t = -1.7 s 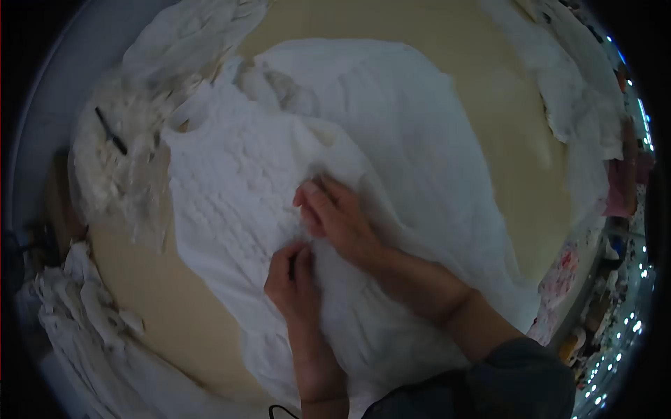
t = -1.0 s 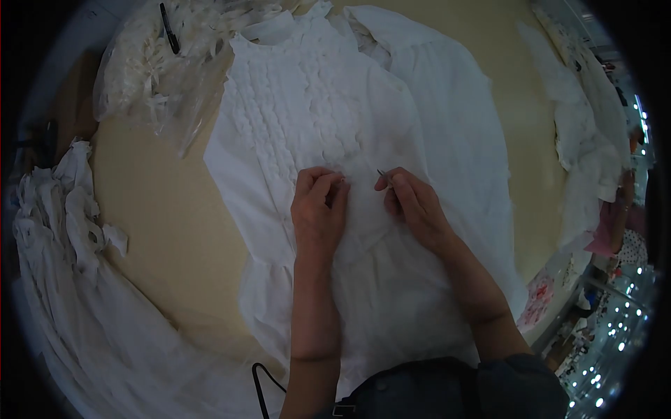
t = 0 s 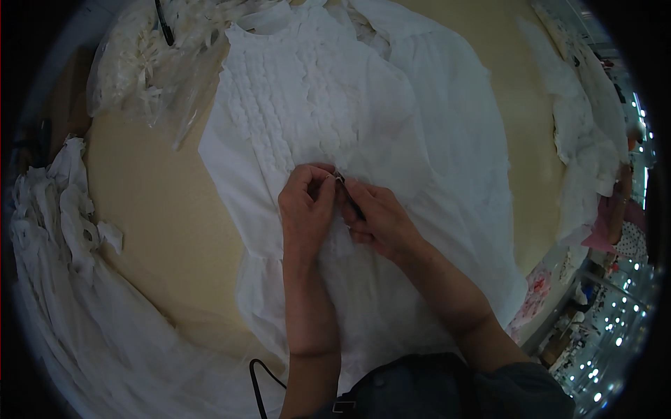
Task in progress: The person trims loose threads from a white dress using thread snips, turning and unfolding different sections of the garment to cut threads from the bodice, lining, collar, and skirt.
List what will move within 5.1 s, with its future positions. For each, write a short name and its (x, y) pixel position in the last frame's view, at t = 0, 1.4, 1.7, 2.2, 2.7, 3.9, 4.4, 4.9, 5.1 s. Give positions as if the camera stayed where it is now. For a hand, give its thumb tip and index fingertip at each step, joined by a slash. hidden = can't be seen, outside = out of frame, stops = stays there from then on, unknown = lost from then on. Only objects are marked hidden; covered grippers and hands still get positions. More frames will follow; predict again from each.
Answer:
white ruffled tulle dress: (351, 257) (353, 247) (352, 246) (360, 238) (364, 241) (362, 231) (363, 227) (352, 243) (353, 244)
black thread snips: (350, 199) (367, 195) (354, 194) (375, 146) (389, 166) (393, 136) (394, 113) (368, 167) (369, 169)
left hand: (329, 178)/(330, 178) (334, 172)/(334, 173) (332, 174)/(335, 176) (335, 172)/(336, 170) (346, 172)/(344, 162) (335, 168)/(336, 165) (332, 168)/(331, 158) (326, 168)/(317, 154) (324, 168)/(317, 158)
right hand: (351, 180)/(347, 203) (370, 177)/(362, 204) (355, 176)/(350, 202) (358, 143)/(367, 136) (367, 168)/(373, 164) (368, 133)/(373, 141) (368, 119)/(373, 120) (348, 171)/(351, 163) (349, 171)/(351, 164)

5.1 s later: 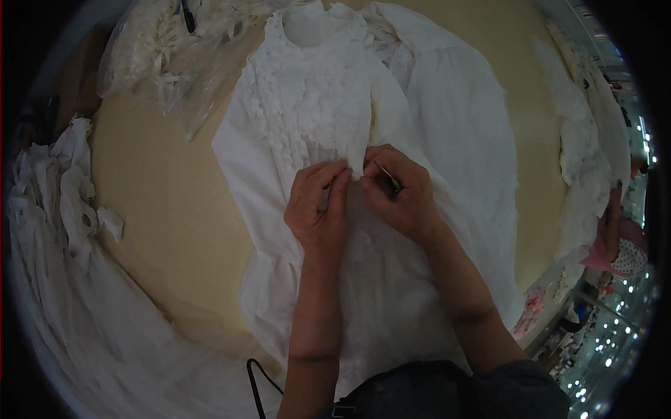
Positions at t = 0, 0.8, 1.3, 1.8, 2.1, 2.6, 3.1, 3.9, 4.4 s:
white ruffled tulle dress: (367, 251) (363, 251) (362, 254) (362, 254) (365, 252) (366, 248) (367, 244) (359, 247) (382, 310)
black thread snips: (389, 178) (393, 173) (355, 188) (350, 167) (376, 153) (397, 146) (393, 146) (428, 140) hidden
left hand: (343, 173)/(338, 162) (329, 171)/(330, 166) (330, 169)/(332, 163) (339, 170)/(340, 164) (350, 176)/(353, 170) (337, 168)/(335, 154) (315, 168)/(312, 154) (283, 171)/(285, 157) unknown
right hand: (369, 178)/(371, 171) (371, 176)/(375, 169) (366, 176)/(356, 206) (358, 168)/(355, 184) (369, 137)/(375, 131) (377, 150)/(373, 148) (395, 153)/(388, 134) (423, 139)/(403, 140) (453, 328)/(446, 330)

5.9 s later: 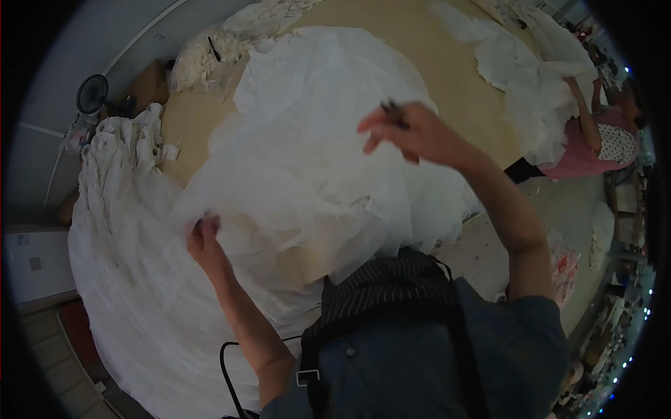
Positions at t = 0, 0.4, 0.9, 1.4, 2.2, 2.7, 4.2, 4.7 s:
white ruffled tulle dress: (320, 168) (335, 158) (335, 162) (335, 161) (337, 158) (332, 156) (356, 145) (347, 149)
black thread snips: (394, 114) (487, 81) (409, 207) (447, 207) (398, 208) (370, 147) (459, 125) (381, 180)
left hand: (205, 220)/(203, 211) (283, 235)/(266, 221) (262, 246)/(267, 246) (265, 267)/(268, 266) (318, 207)/(312, 209) (348, 230)/(349, 232) (327, 217)/(317, 200) (286, 191)/(281, 193)
right hand: (380, 111)/(374, 98) (472, 76)/(478, 66) (393, 207)/(396, 201) (432, 211)/(434, 210) (388, 211)/(386, 208) (364, 150)/(367, 152) (439, 129)/(437, 133) (381, 180)/(380, 175)

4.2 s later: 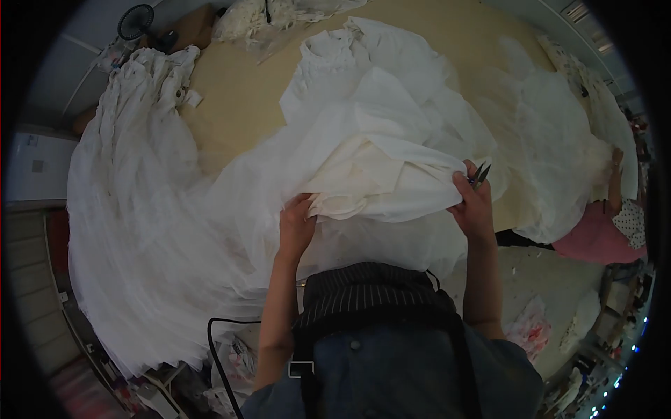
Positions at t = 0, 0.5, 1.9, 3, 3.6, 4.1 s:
white ruffled tulle dress: (372, 152) (365, 154) (374, 152) (350, 154) (359, 144) (355, 143)
black thread snips: (479, 176) (382, 198) (486, 196) (350, 200) (389, 174) (392, 189)
left hand: (317, 215)/(313, 194) (285, 176)/(280, 175) (303, 145)/(303, 140) (270, 166)/(266, 144) (312, 191)/(314, 194) (303, 186)/(305, 180)
right hand: (457, 172)/(453, 175) (381, 199)/(383, 193) (474, 174)/(477, 168) (338, 203)/(342, 204) (366, 182)/(366, 181) (366, 190)/(368, 187)

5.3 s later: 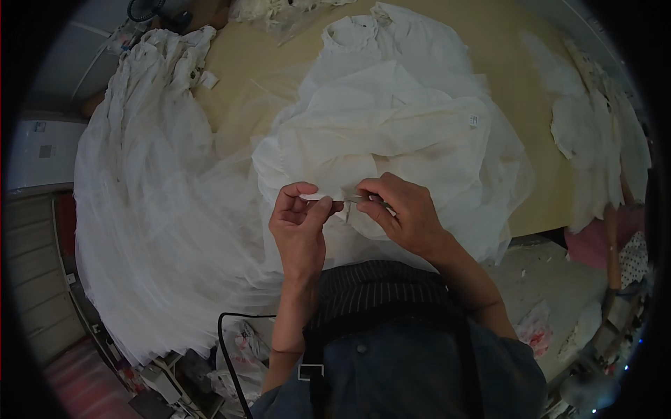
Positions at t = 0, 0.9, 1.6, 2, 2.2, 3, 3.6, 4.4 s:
white ruffled tulle dress: (383, 141) (377, 139) (375, 141) (386, 141) (386, 139) (399, 154) (409, 167) (396, 144)
black thread snips: (368, 198) (348, 193) (348, 192) (350, 204) (400, 204) (454, 181) (497, 138) (409, 76)
left hand: (325, 200)/(312, 185) (319, 195)/(310, 182) (318, 195)/(310, 181) (306, 189)/(297, 177) (245, 187)/(241, 178) (384, 200)/(384, 207) (337, 176)/(336, 169) (407, 161)/(407, 164)
right hand: (360, 207)/(367, 192) (350, 201)/(353, 188) (349, 197)/(352, 189) (348, 215)/(352, 188) (402, 211)/(403, 195) (441, 185)/(441, 191) (480, 133)/(479, 139) (398, 81)/(404, 91)

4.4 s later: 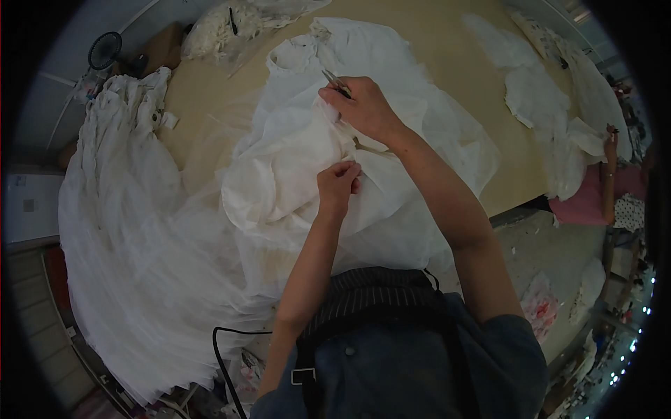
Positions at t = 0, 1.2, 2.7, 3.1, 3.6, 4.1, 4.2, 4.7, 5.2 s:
white ruffled tulle dress: (341, 152) (342, 168) (326, 180) (285, 177) outside (369, 321) (388, 286) (293, 395) (44, 326)
black thread snips: (338, 85) (351, 236) (322, 88) (253, 70) hidden hidden hidden hidden hidden
left hand: (358, 166)/(359, 169) (336, 230)/(340, 230) (305, 207)/(294, 191) (297, 306)/(292, 296) outside (139, 386)/(119, 308) (213, 351)/(212, 276) outside (77, 385)/(71, 378)
right hand: (326, 92)/(336, 100) (352, 226)/(352, 244) (310, 100)/(323, 86) (243, 84)/(248, 79) unknown

